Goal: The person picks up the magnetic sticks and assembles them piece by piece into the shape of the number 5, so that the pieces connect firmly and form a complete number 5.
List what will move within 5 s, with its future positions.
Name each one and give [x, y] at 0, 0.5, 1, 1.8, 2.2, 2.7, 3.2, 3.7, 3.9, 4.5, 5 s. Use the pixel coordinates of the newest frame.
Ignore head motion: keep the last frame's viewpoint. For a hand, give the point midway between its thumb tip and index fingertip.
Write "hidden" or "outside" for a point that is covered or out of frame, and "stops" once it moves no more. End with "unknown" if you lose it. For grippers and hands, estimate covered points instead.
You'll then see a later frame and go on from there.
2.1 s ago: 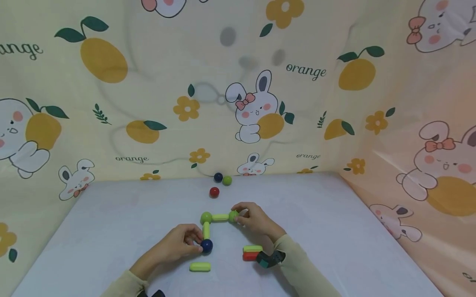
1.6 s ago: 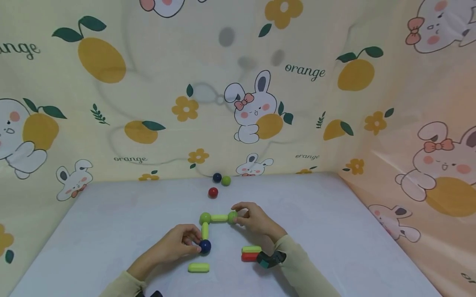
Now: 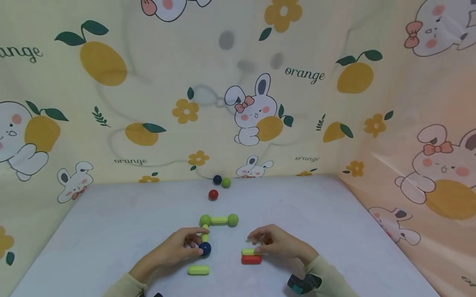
light green magnetic stick: [251, 252] [251, 252] [251, 251] [246, 243] [234, 240] [227, 244] [223, 247] stops
right hand: [255, 244] [256, 248] [256, 249] [251, 242] [241, 240] [233, 243] [228, 247] stops

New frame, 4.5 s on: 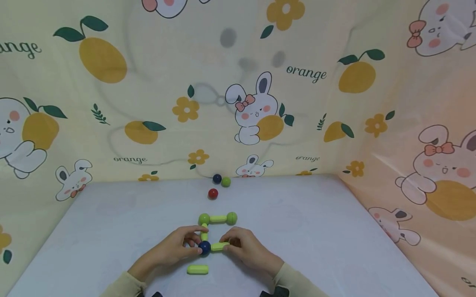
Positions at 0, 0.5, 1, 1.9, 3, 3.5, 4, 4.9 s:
red magnetic ball: [213, 194] [213, 194] [213, 194] [213, 194] [213, 194] [213, 194] [216, 197] [223, 201]
right hand: [225, 245] [225, 245] [226, 243] [239, 213] [231, 197] [220, 194] [216, 199] [224, 201]

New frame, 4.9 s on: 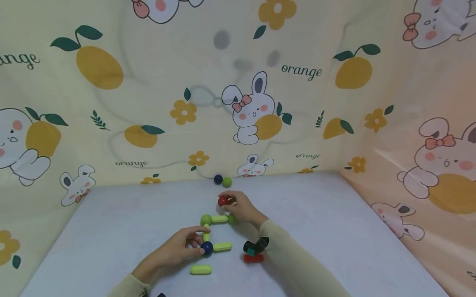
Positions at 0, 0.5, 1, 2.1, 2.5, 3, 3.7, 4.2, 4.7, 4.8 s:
red magnetic ball: [223, 201] [230, 206] [235, 217] [238, 239] [239, 241] stops
right hand: [225, 201] [231, 207] [236, 218] [240, 239] [241, 243] stops

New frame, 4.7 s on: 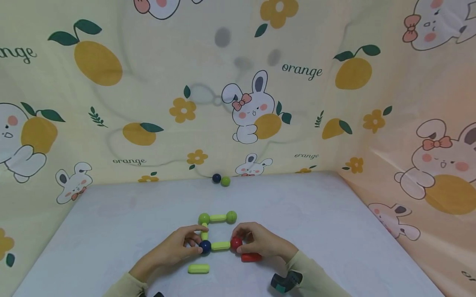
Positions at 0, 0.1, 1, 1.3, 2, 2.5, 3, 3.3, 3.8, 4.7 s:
red magnetic stick: [251, 257] [251, 257] [251, 257] [251, 257] [251, 258] [252, 261] [253, 253] [250, 256] [242, 259] [240, 259]
right hand: [238, 244] [238, 243] [246, 239] [250, 243] [254, 253] [255, 258] [254, 255] [252, 255] [245, 260] [242, 260]

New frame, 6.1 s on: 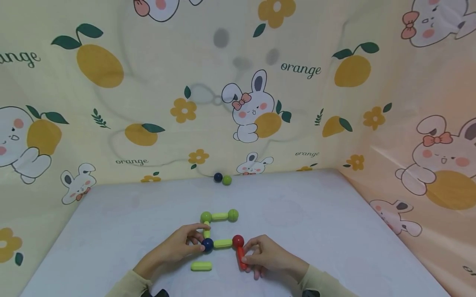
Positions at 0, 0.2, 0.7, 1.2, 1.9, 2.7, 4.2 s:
right hand: [245, 258] [245, 259] [245, 258] [249, 246] [252, 220] [242, 197] [222, 176]

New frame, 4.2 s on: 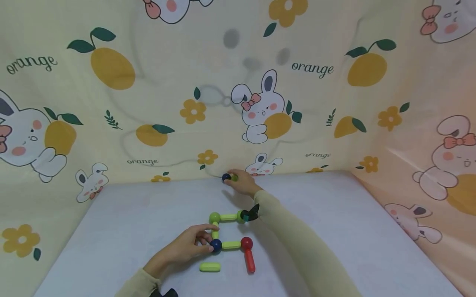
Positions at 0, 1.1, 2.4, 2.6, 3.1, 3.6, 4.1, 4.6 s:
dark blue magnetic ball: [226, 177] [227, 185] [243, 203] [246, 209] [255, 226] [257, 250] [259, 268] [257, 279]
green magnetic ball: [234, 177] hidden [238, 192] stops
right hand: [231, 176] [228, 186] [244, 204] [247, 210] [256, 226] [258, 251] [262, 268] [259, 280]

